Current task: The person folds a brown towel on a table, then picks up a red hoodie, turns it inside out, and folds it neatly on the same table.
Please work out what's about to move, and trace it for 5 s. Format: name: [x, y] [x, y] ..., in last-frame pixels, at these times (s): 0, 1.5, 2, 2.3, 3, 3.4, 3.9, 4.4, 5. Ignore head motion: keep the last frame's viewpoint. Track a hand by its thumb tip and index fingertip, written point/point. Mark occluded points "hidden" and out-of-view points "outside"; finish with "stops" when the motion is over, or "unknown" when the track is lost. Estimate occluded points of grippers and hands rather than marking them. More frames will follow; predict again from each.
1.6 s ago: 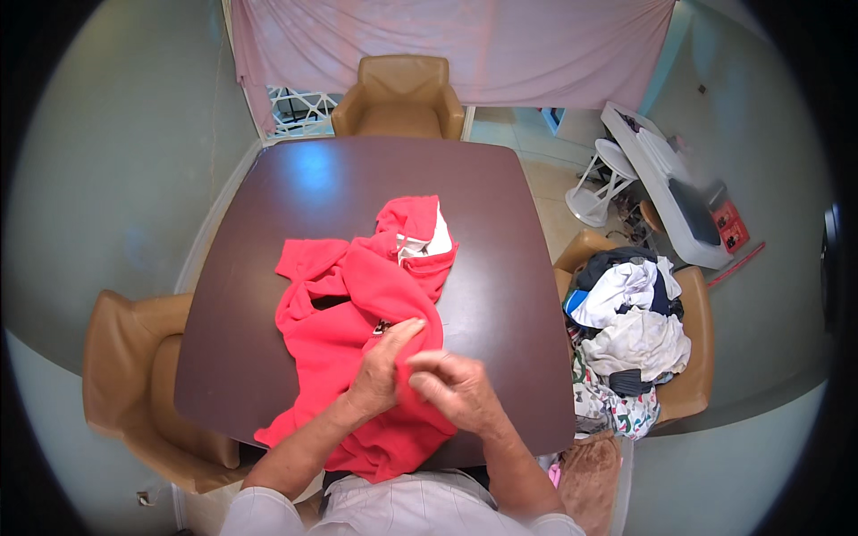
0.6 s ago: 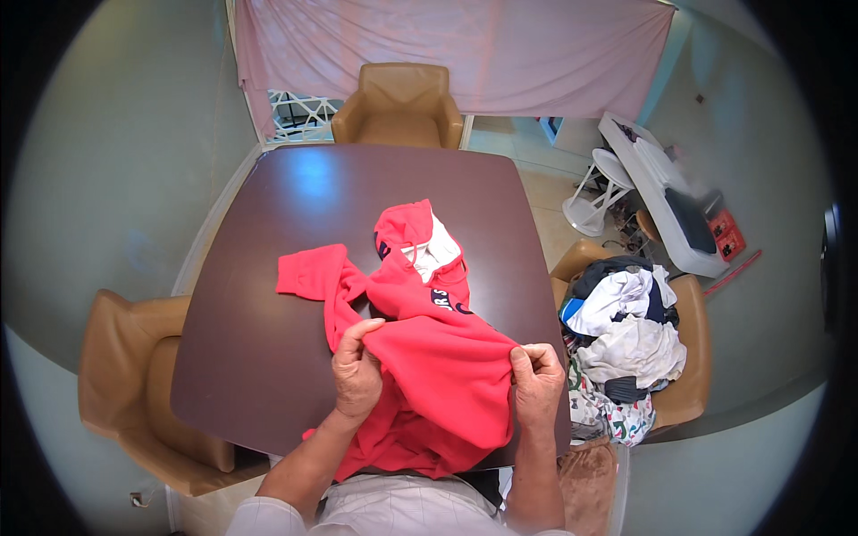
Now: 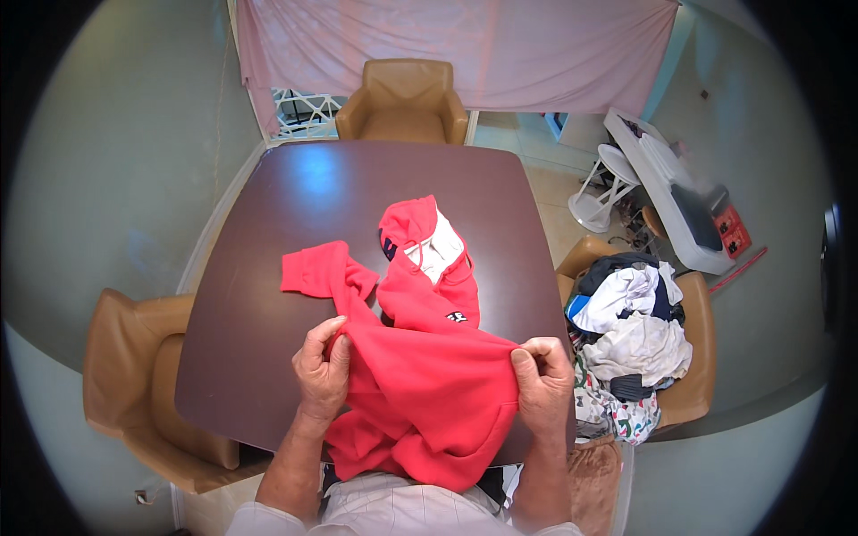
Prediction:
red hoodie with monkey logo: [416, 348] [377, 340] [377, 342] [363, 325] [372, 343] [381, 337] [362, 330] [384, 336] [375, 346]
left hand: [349, 339]/[335, 315] [236, 336]/[220, 331] [318, 370]/[323, 361] [263, 325]/[262, 318] [375, 303]/[360, 300] [386, 272]/[384, 270] [316, 232]/[318, 234] [324, 240]/[326, 248] [356, 292]/[339, 270]
right hand: [514, 351]/[520, 355] [459, 361]/[470, 350] [447, 336]/[449, 337] [516, 306]/[516, 304] [474, 332]/[476, 333] [463, 341]/[463, 328] [443, 411]/[456, 391] [574, 332]/[583, 330] [445, 305]/[445, 298]

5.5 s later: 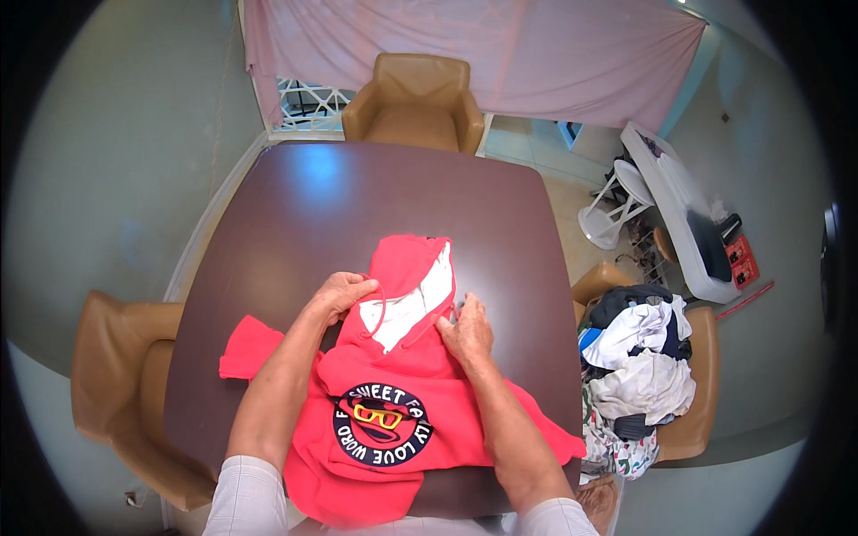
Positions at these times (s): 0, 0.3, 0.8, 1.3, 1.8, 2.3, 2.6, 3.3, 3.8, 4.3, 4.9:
red hoodie with monkey logo: [382, 386] [386, 379] [394, 366] [394, 363] [395, 362] [399, 363] [409, 364] [399, 357] stops
left hand: [375, 282]/[374, 292] [382, 273]/[377, 271] [369, 235]/[370, 232] [411, 256]/[413, 232] [364, 222]/[354, 205] [431, 239]/[442, 241] [418, 219]/[439, 220] [401, 207]/[388, 191] [433, 204]/[430, 197] [387, 228]/[387, 232] [380, 202]/[380, 206]
right hand: [438, 316]/[467, 298] [446, 298]/[454, 297] [483, 264]/[484, 261] [452, 254]/[467, 233] [473, 241]/[475, 240] [459, 243]/[461, 237] [451, 263]/[454, 249] [435, 276]/[434, 261] [394, 259]/[389, 242] [390, 254]/[393, 238] [399, 235]/[406, 221]

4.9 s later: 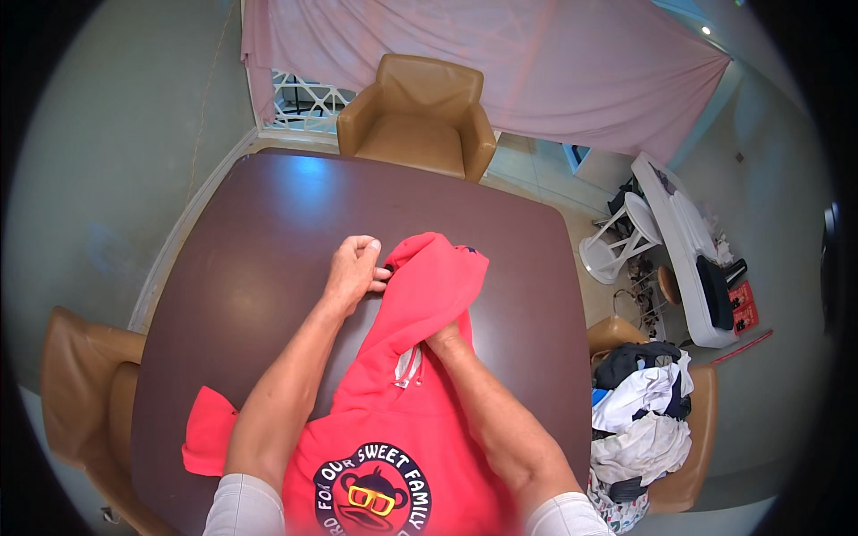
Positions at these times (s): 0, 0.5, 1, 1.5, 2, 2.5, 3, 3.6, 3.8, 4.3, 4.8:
left hand: [375, 240]/[373, 242] [339, 242]/[347, 247] [357, 266]/[359, 245] [369, 235]/[369, 220] [414, 285]/[414, 279] [375, 262]/[385, 254] [386, 286]/[390, 264] [412, 272]/[411, 258] [403, 266]/[400, 261] [393, 241]/[376, 229] [392, 223]/[384, 221]
right hand: [396, 287]/[405, 268] [325, 300]/[329, 279] [320, 320]/[325, 291] [356, 326]/[356, 298] [351, 313]/[352, 294] [437, 263]/[455, 254] [438, 231]/[449, 241] [445, 235]/[448, 239] [415, 245]/[419, 243] [395, 279]/[407, 256] [411, 345]/[424, 334]

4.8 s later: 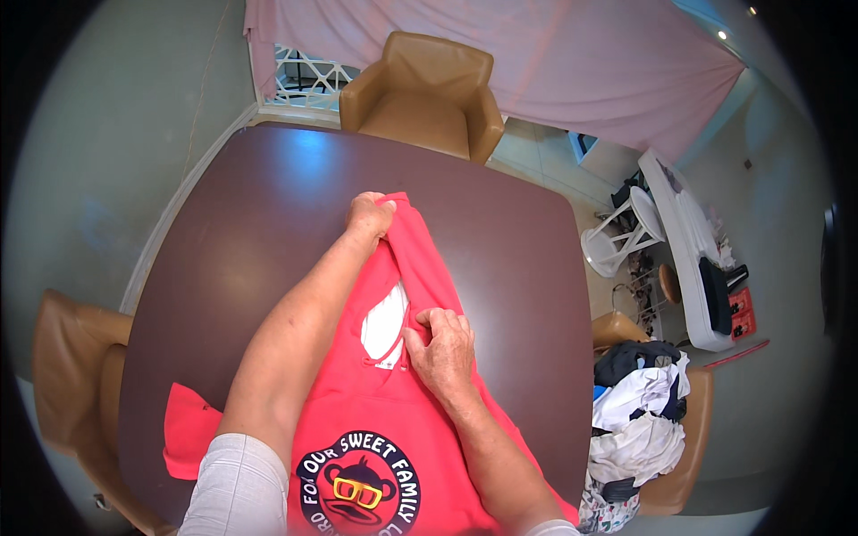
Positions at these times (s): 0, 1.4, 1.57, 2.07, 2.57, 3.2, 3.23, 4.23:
left hand: [393, 202]/[385, 200] [381, 211]/[365, 189] [397, 254]/[400, 223] [400, 313]/[402, 276] [399, 321]/[405, 280] [333, 307]/[339, 282] [324, 309]/[328, 289] [309, 308]/[301, 318]
right hand: [409, 333]/[422, 322] [384, 342]/[391, 313] [388, 342]/[395, 313] [392, 262]/[397, 234] [370, 230]/[394, 203] [373, 214]/[398, 192] stops

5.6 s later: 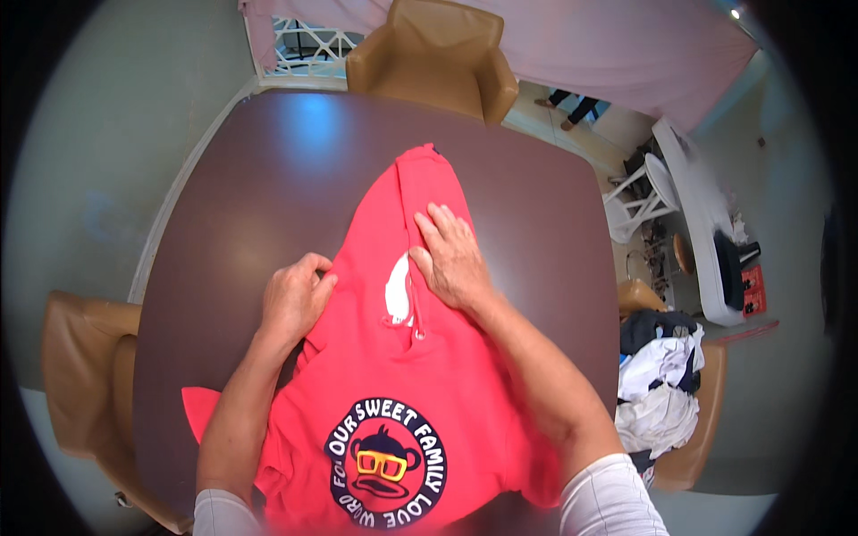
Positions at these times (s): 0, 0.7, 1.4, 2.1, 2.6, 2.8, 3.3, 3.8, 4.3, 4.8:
red hoodie with monkey logo: [391, 395] [396, 381] [393, 397] [395, 395] [392, 390] [390, 386] [403, 408] [404, 409] [402, 404] [407, 402]
left hand: [330, 279]/[322, 270] [332, 298]/[326, 291] [323, 396]/[320, 376] outside/[412, 528] [419, 518]/[408, 509] [418, 503]/[411, 497] outside [322, 463]/[291, 437] [321, 458]/[291, 433] [319, 458]/[296, 439]

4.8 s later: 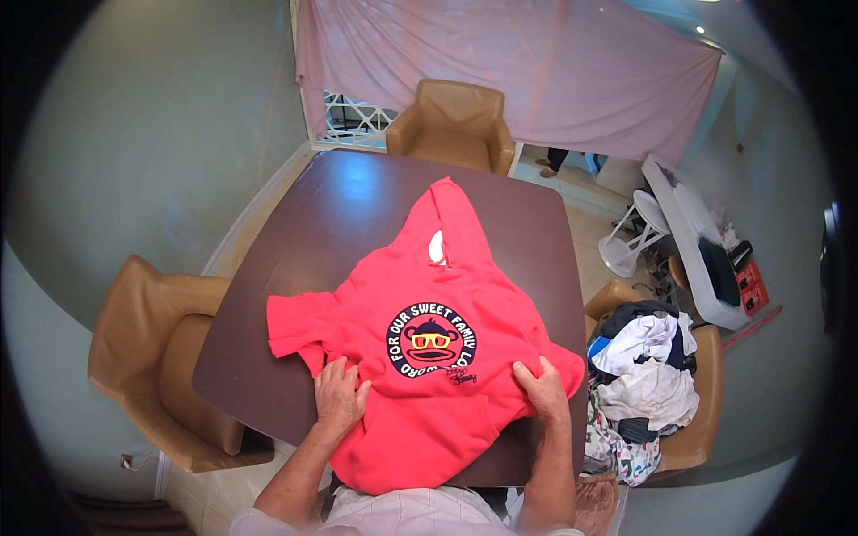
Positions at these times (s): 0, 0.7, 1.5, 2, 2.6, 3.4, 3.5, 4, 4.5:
left hand: [368, 387]/[355, 369] [353, 370]/[349, 364] [350, 358]/[346, 344] [419, 309]/[406, 278] [428, 300]/[414, 272] [325, 345]/[294, 333] [332, 342]/[300, 327] [318, 314]/[298, 315] [320, 311]/[311, 301]
right hand: [514, 369]/[520, 354] [543, 380]/[536, 368] [535, 412]/[556, 385] [470, 324]/[492, 302] [484, 303]/[499, 284] [467, 302]/[479, 277] [423, 311]/[426, 283] [357, 335]/[361, 324] [355, 335]/[359, 322]

